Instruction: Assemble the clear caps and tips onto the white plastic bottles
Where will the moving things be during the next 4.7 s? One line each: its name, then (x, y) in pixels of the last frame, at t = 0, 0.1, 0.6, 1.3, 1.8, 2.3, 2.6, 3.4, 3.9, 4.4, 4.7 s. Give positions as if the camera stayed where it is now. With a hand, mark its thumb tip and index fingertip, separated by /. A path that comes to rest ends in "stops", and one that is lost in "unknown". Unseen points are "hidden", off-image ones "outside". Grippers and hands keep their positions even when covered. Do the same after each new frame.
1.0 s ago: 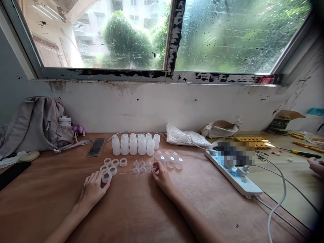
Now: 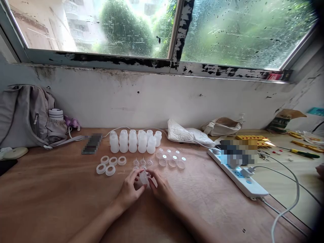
white plastic collar ring: (143, 178) (143, 179) (145, 180) (143, 183) (145, 183) (145, 185) (144, 179) stops
clear silicone nipple tip: (148, 175) (145, 178) (145, 179) (143, 182) (145, 182) (144, 180) (144, 179) (145, 181) (143, 181) (145, 178) (144, 179)
left hand: (144, 184)/(146, 170) (145, 184)/(145, 171) (146, 187)/(145, 175) (143, 179)/(145, 177) (146, 179)/(146, 180) (146, 179)/(144, 181) (143, 176)/(143, 176) (144, 178)/(144, 178) (143, 176)/(141, 179) (147, 182)/(145, 175) (146, 182)/(145, 176)
right hand: (151, 180)/(145, 172) (150, 183)/(144, 174) (147, 180)/(146, 177) (145, 180)/(142, 179) (146, 178)/(146, 181) (145, 179)/(146, 183) (147, 176)/(145, 174) (147, 178)/(145, 177) (146, 180)/(142, 178) (147, 180)/(144, 175) (147, 181)/(145, 177)

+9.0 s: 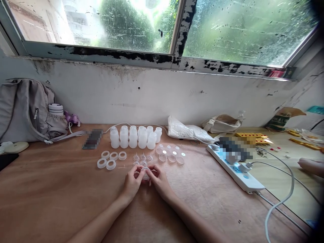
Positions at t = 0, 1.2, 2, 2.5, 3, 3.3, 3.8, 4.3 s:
white plastic collar ring: (145, 174) (145, 171) (146, 172) (144, 173) (142, 172) (141, 170) (156, 163) (165, 158)
clear silicone nipple tip: (145, 173) (145, 169) (146, 170) (145, 171) (145, 171) (145, 170) (160, 162) (169, 158)
left hand: (145, 170)/(145, 171) (144, 173)/(146, 168) (144, 173)/(146, 169) (143, 170)/(144, 168) (142, 169)/(144, 166) (144, 170)/(143, 166) (141, 159)/(142, 155) (155, 137)/(154, 138)
right hand: (147, 170)/(147, 171) (148, 173)/(146, 169) (148, 173)/(147, 170) (148, 171)/(146, 169) (148, 170)/(149, 171) (149, 169)/(149, 172) (163, 158)/(163, 167) (172, 155)/(172, 161)

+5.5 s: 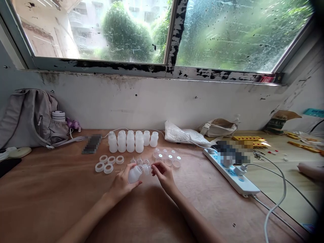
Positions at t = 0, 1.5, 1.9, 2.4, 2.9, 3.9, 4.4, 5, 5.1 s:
white plastic collar ring: (146, 169) (142, 174) (142, 174) (143, 179) (142, 179) (142, 181) (134, 172) (141, 176) (141, 176)
clear silicone nipple tip: (150, 168) (146, 173) (146, 173) (147, 178) (146, 177) (144, 175) (135, 168) (146, 174) (146, 173)
white plastic bottle: (135, 174) (133, 179) (132, 179) (134, 183) (133, 182) (133, 206) (130, 191) (134, 181) (134, 181)
left hand: (139, 182)/(137, 164) (138, 185)/(136, 172) (138, 184)/(135, 172) (140, 191)/(138, 175) (139, 190)/(138, 175) (135, 202)/(147, 201) (137, 193)/(137, 190) (136, 187)/(136, 172) (136, 186)/(137, 171)
right hand: (153, 166)/(153, 168) (149, 170)/(149, 172) (149, 170)/(148, 170) (148, 170)/(157, 180) (147, 173)/(154, 181) (140, 186)/(132, 180) (126, 173)/(128, 172) (160, 160)/(157, 154) (160, 161)/(157, 155)

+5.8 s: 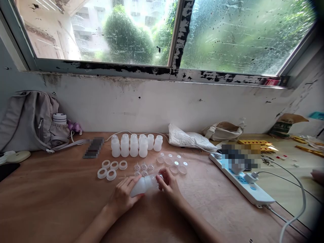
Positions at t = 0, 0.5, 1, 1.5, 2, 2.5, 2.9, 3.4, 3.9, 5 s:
white plastic collar ring: (150, 182) (150, 185) (154, 199) (154, 202) (154, 204) (155, 205) (156, 202) (152, 182) (155, 147) (151, 143)
clear silicone nipple tip: (155, 181) (155, 184) (160, 199) (161, 202) (160, 204) (160, 205) (162, 200) (156, 180) (158, 143) (151, 138)
white plastic bottle: (139, 187) (138, 190) (141, 200) (142, 203) (142, 205) (142, 206) (144, 204) (143, 189) (149, 156) (151, 150)
clear dome cap: (159, 179) (156, 183) (159, 192) (161, 202) (160, 204) (161, 205) (163, 200) (157, 180) (158, 143) (151, 139)
left hand: (141, 192)/(142, 176) (140, 196)/(143, 178) (144, 210)/(148, 187) (144, 213)/(149, 190) (143, 216)/(149, 193) (144, 216)/(149, 194) (147, 213)/(150, 193) (144, 194)/(143, 178) (139, 188)/(137, 171) (117, 174)/(119, 166)
right hand: (157, 176)/(160, 177) (156, 181)/(154, 178) unknown

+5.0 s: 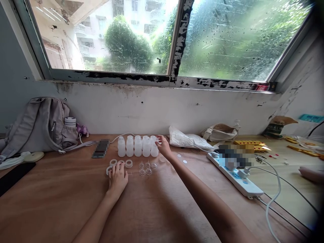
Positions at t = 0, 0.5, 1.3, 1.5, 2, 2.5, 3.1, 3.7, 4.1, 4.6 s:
clear silicone nipple tip: (148, 171) (148, 171) (150, 172) (153, 173) (149, 179) (146, 180) stops
left hand: (124, 171)/(126, 164) (122, 170)/(124, 163) (146, 182)/(146, 172) (149, 188)/(148, 176) (147, 187)/(145, 176) (145, 186)/(146, 177) (148, 186)/(147, 174) (146, 184)/(147, 176) (145, 184)/(146, 179) (145, 182)/(148, 176)
right hand: (157, 142)/(156, 137) (157, 141)/(158, 136) (153, 175)/(150, 171) (154, 175)/(151, 172) (152, 179)/(151, 179) (149, 183)/(145, 179) (149, 180)/(147, 177) (148, 182)/(148, 178) (148, 183)/(148, 180) (149, 179)/(148, 179)

